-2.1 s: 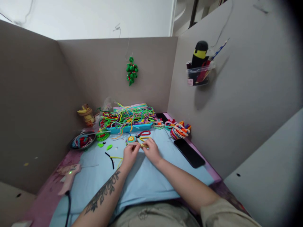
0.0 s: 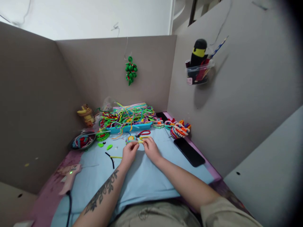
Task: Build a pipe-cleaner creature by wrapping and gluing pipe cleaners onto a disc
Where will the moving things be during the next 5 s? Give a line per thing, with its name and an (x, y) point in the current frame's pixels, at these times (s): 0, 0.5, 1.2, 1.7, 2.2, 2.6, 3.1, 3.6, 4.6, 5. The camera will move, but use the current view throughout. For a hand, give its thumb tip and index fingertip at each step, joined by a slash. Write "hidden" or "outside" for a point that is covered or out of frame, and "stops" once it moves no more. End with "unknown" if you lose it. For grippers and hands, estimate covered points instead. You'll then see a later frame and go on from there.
left hand: (139, 145)/(139, 145) (139, 143)/(139, 145) (139, 145)/(139, 143) (139, 145)/(139, 145) (138, 145)/(138, 144) (138, 145)/(139, 144) (139, 145)/(139, 144) (139, 144)/(138, 145) (138, 144)/(134, 139) (115, 150)/(120, 148)

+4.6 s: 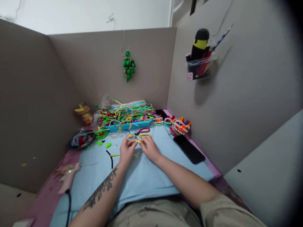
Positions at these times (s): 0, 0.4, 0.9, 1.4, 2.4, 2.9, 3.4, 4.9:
coiled yellow pipe cleaner: (138, 141) (143, 139) (141, 142) (146, 136) (145, 137) (140, 145) (139, 145) (138, 147)
short black pipe cleaner: (112, 158) (112, 158) (117, 160) (120, 133) (114, 139) stops
short straight yellow pipe cleaner: (119, 155) (119, 155) (126, 161) (124, 136) (121, 139) stops
left hand: (137, 142)/(133, 137) (113, 148)/(119, 146) (113, 156)/(114, 159) (122, 136)/(122, 132) (125, 149)/(124, 147) (137, 147)/(138, 143) (139, 147)/(137, 146) (137, 148)/(137, 150)
right hand: (141, 143)/(139, 143) (145, 142)/(143, 142) (144, 145)/(142, 145) (149, 139)/(148, 140) (148, 138)/(147, 142) (143, 144)/(142, 149) (144, 144)/(142, 146) (140, 148)/(140, 149)

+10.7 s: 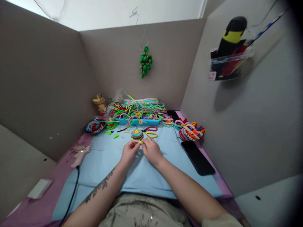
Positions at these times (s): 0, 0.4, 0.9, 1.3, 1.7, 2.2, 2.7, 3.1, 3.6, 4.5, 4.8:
coiled yellow pipe cleaner: (141, 142) (140, 142) (140, 141) (139, 143) (139, 143) (130, 135) (136, 139) (136, 140) (133, 137) (129, 139) (127, 138)
thin metal rod: (158, 150) (158, 150) (159, 150) (159, 152) (156, 148) (152, 143) (148, 138) (149, 140) (147, 136) (141, 143) (139, 142)
left hand: (141, 144)/(140, 142) (140, 144)/(139, 144) (139, 143)/(139, 144) (138, 142)/(137, 145) (134, 141)/(133, 142) (125, 138)/(123, 139) (130, 139)/(128, 139) (130, 139)/(128, 139) (126, 137)/(125, 138) (136, 141)/(133, 137) (134, 141)/(132, 138)
right hand: (143, 143)/(141, 143) (144, 143)/(142, 144) (143, 142)/(142, 143) (140, 144)/(140, 145) (142, 146)/(141, 140) (140, 146)/(140, 146) (143, 141)/(143, 137) (144, 141)/(145, 139) (147, 138)/(148, 136) (143, 145)/(141, 145) (141, 146)/(140, 146)

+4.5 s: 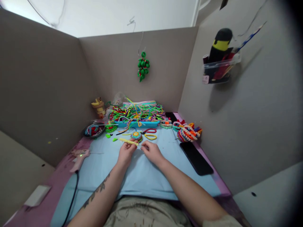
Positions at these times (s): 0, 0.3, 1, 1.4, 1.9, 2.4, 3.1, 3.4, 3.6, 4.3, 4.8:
coiled yellow pipe cleaner: (128, 141) (127, 141) (124, 141) (123, 140) (123, 140) (91, 138) (140, 140) (152, 136) (159, 133) (155, 136) (155, 137)
thin metal rod: (140, 145) (139, 145) (137, 144) (137, 144) (136, 143) (150, 135) (155, 133) hidden hidden hidden hidden
left hand: (136, 144)/(133, 140) (134, 143)/(132, 140) (134, 143)/(131, 141) (132, 142)/(128, 140) (130, 141)/(126, 139) (106, 136)/(103, 136) (145, 150)/(145, 148) (145, 148)/(143, 145) (143, 153)/(139, 150) (145, 159)/(145, 159) (146, 159)/(147, 156)
right hand: (142, 147)/(141, 147) (141, 148)/(140, 149) (141, 148)/(140, 148) (141, 147)/(140, 148) (142, 146)/(141, 147) (155, 140)/(154, 140) (152, 137)/(151, 133) (151, 135)/(150, 137) (157, 132)/(156, 133) (154, 135)/(153, 136) (153, 135)/(152, 136)

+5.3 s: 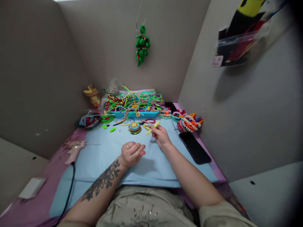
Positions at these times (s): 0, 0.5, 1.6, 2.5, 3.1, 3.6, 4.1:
coiled yellow pipe cleaner: (153, 128) (152, 128) (141, 131) (140, 134) stops
left hand: (144, 153)/(146, 149) (137, 136)/(139, 136) (135, 133)/(134, 132) (138, 136)/(136, 133) (139, 136)/(137, 133) (136, 132)/(135, 131) (139, 137)/(139, 133)
right hand: (151, 126)/(150, 127) (151, 127)/(149, 128) (148, 132)/(148, 130) (142, 137)/(140, 133) (141, 136)/(139, 135) (143, 134)/(141, 132) (142, 136)/(139, 132)

